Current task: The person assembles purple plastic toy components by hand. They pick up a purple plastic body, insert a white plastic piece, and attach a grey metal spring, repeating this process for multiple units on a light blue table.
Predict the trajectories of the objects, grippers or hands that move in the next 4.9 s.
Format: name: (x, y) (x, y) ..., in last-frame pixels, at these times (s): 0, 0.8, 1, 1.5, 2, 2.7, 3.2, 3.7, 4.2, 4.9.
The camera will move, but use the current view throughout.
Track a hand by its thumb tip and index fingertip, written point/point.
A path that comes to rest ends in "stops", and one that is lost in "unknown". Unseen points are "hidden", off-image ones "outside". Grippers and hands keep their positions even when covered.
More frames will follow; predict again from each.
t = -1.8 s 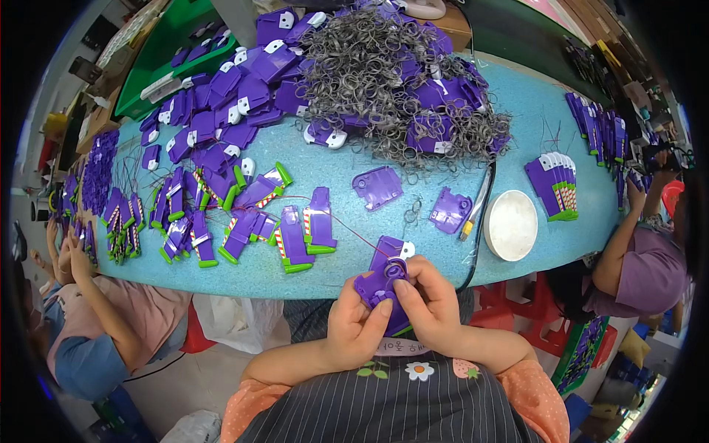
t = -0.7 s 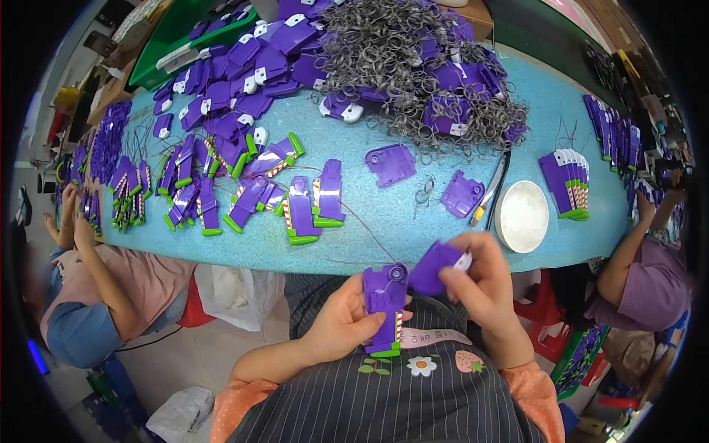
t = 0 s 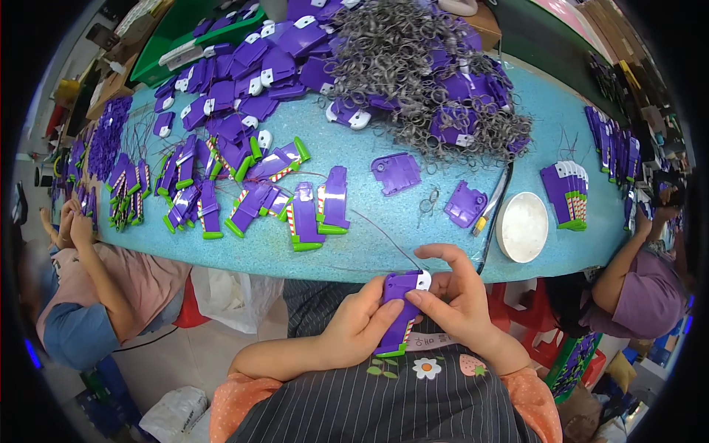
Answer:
purple wing with green tip: (394, 328) (414, 311) (413, 283) (419, 292) (566, 204) stops
purple cover with white corner: (404, 290) (410, 288) (386, 256) (397, 269) (566, 177) (558, 176) stops
purple wing with green tip: (335, 200) (335, 200) (335, 200) (335, 200) (335, 200) (335, 200) (335, 200) (361, 186) (351, 284) (379, 308)
purple cover with white corner: hidden hidden hidden hidden (259, 55) (403, 304) (391, 257) (385, 227) stops
purple base plate: hidden hidden hidden hidden hidden (418, 298) (359, 241) (283, 209) (342, 243) (376, 268)
left hand: (400, 308)/(408, 285) (409, 303)/(415, 287) (395, 273)/(399, 259) (401, 285)/(403, 267) (276, 82)/(274, 55) (384, 273)/(404, 270) (342, 262)/(344, 235) (272, 211)/(288, 204) (343, 257)/(354, 236) (370, 289)/(388, 266)
right hand: (416, 293)/(419, 264) (418, 305)/(426, 283) (425, 308)/(433, 290) (418, 295)/(421, 290) (572, 193)/(576, 187) (420, 339)/(408, 261) (384, 277)/(395, 225) (376, 229)/(375, 205) (436, 262)/(413, 239) (413, 274)/(415, 254)

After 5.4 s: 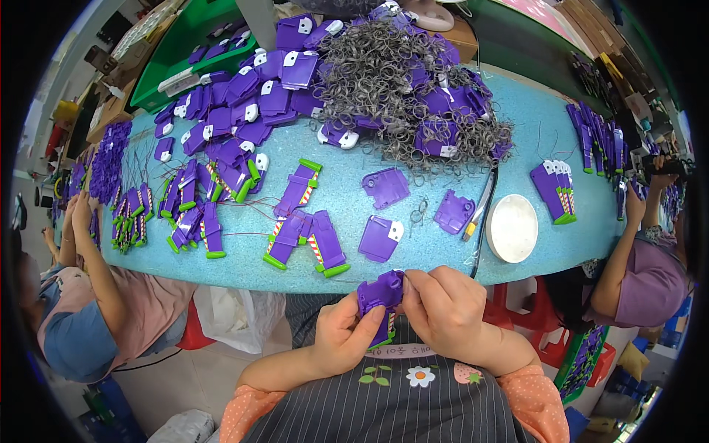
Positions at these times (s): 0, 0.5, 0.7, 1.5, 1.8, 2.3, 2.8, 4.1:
purple wing with green tip: (382, 321) (382, 306) (395, 312) (386, 308) (375, 297) (394, 275) (399, 273) (385, 308)
purple base plate: (379, 292) (380, 291) (392, 311) (374, 281) (356, 263) (387, 228) (402, 223) (372, 278)
grey metal spring: (418, 214) (418, 214) (418, 214) (418, 214) (418, 214) (427, 230) (430, 260) (517, 244)
left hand: (379, 310)/(388, 291) (380, 308)/(385, 286) (388, 321)/(399, 297) (379, 298)/(379, 274) (359, 277)/(366, 251) (385, 239)/(401, 226) (395, 231)/(414, 226) (371, 294)/(382, 274)
right hand: (411, 285)/(415, 279) (410, 282)/(412, 271) (403, 290)/(406, 286) (396, 286)/(386, 274) (424, 237)/(420, 221) (443, 231)/(445, 225) (448, 279)/(444, 266) (526, 249)/(531, 250)

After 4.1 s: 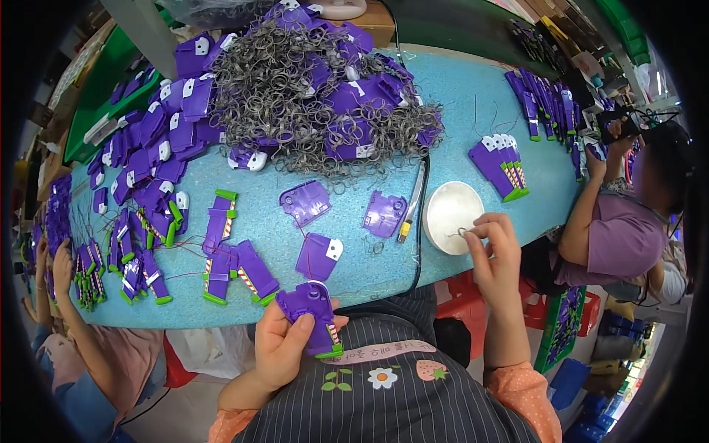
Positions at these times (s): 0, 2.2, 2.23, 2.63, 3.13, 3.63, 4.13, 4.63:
purple wing with green tip: (322, 331) (323, 337) (323, 335) (333, 350) (348, 359) (346, 350) (342, 328) (339, 318)
purple cover with white corner: (319, 256) (349, 345) (351, 346) (377, 314) (350, 321) (351, 316) (344, 322) (313, 300)
purple base plate: (305, 301) (302, 307) (302, 306) (317, 311) (333, 328) (335, 311) (336, 330) hidden
grey metal spring: (461, 233) (312, 293) (312, 292) (326, 297) hidden hidden hidden hidden
left hand: (307, 318)/(315, 295) (308, 327)/(308, 298) (308, 327)/(308, 296) (320, 334)/(325, 302) (351, 355)/(351, 311) (345, 336)/(346, 310) (343, 333)/(347, 317) (313, 314)/(314, 301)
right hand: (472, 236)/(477, 236) (365, 353)/(364, 341) (367, 349)/(363, 339) (375, 322)/(383, 310) (354, 319)/(339, 301) (354, 312)/(354, 293) (353, 333)/(362, 318) (355, 332)/(360, 323)

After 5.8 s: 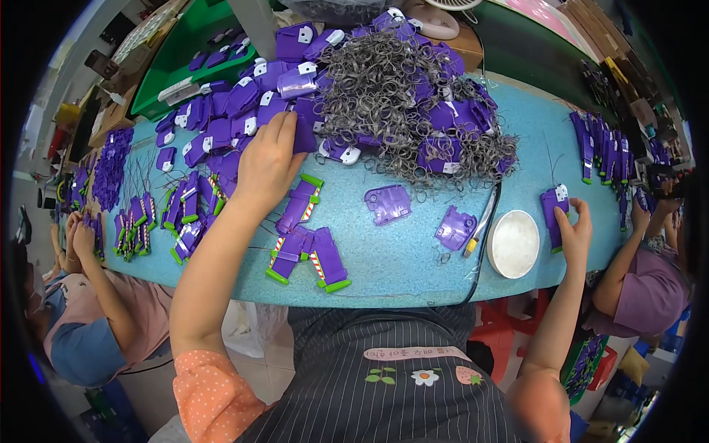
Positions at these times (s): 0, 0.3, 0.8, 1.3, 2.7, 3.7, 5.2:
purple wing with green tip: (329, 259) (329, 259) (329, 259) (368, 258) (382, 330) (414, 328) hidden
purple cover with white corner: (299, 125) (296, 170) (379, 277) (386, 255) stops
purple base plate: (301, 132) (300, 173) (316, 265) (320, 267) (374, 304) (410, 326) hidden
left hand: (299, 151)/(293, 110) (307, 199)/(279, 148) (302, 282)/(307, 261) (316, 276)/(326, 256) (373, 318)/(379, 296) (398, 339)/(406, 319) unknown
right hand: (561, 209)/(569, 204) (466, 270)/(490, 233) (384, 298)/(382, 247) (386, 293)/(385, 265) (402, 300)/(419, 315) (415, 285)/(418, 276) (453, 265)/(455, 259)

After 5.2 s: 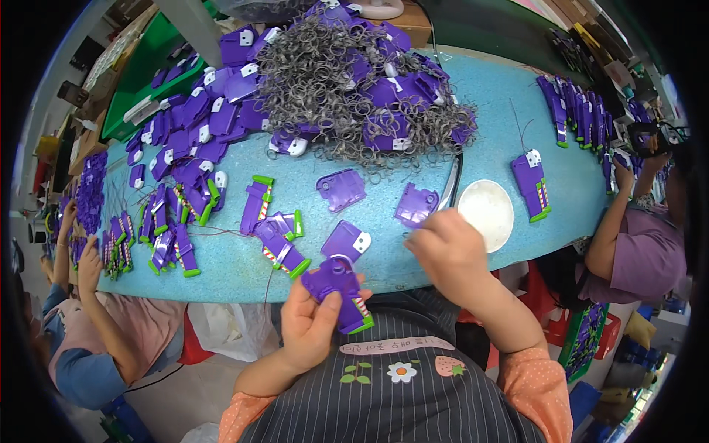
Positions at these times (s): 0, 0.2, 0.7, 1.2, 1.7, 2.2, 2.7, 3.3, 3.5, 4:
purple wing with green tip: hidden (349, 313) (380, 319) (373, 323) (372, 334) (345, 343) (363, 340) (365, 340) (364, 334) (368, 298)
purple cover with white corner: (346, 241) (346, 241) (346, 241) (346, 241) (346, 241) (362, 242) (358, 306) (365, 311) (359, 313) (333, 276)
purple base plate: hidden (330, 280) (376, 283) (374, 291) (365, 330) (334, 306) (348, 311) (356, 304) (350, 308) hidden
grey metal spring: (408, 237) (498, 226) (449, 269) (393, 280) (381, 326) (343, 292) hidden hidden hidden hidden
right hand: (418, 247)/(418, 240) (504, 233)/(508, 232) (462, 271)/(464, 268) (401, 289)/(405, 283) (391, 331)/(395, 318) (363, 253)/(372, 236) (366, 307)/(355, 287) (375, 305)/(380, 296) (370, 313)/(380, 304) (386, 320)/(389, 307)

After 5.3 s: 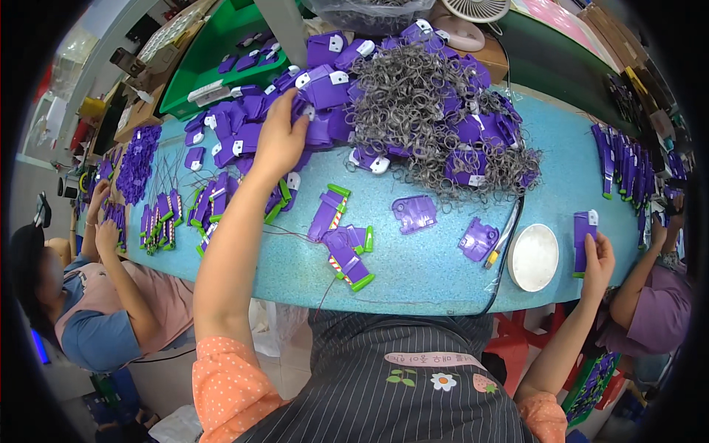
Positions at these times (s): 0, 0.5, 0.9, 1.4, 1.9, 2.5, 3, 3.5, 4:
purple cover with white corner: (585, 225) (570, 226) stops
purple wing with green tip: (241, 244) (241, 244) (241, 244) (241, 244) (397, 268) (393, 357) (406, 356) (391, 332) (391, 346)
purple cover with white corner: (299, 109) (380, 212) (409, 290) (416, 263) stops
purple base plate: hidden (379, 219) (404, 289) (276, 252) (324, 261) (419, 324) (435, 322) (389, 295) (395, 314)
left hand: (307, 119)/(294, 91) (369, 232)/(380, 202) (382, 314)/(395, 279) (274, 256)/(279, 249) (322, 270)/(334, 256) (412, 325)/(426, 315) (431, 332)/(443, 324) (390, 308)/(403, 294) (391, 327)/(404, 308)
right hand: (590, 237)/(590, 231) (497, 288)/(522, 251) (400, 329)/(417, 261) (398, 299)/(423, 248) (415, 292)/(409, 279) (425, 255)/(405, 254) (435, 256)/(428, 258) (440, 306)/(438, 308) (423, 306)/(431, 315)

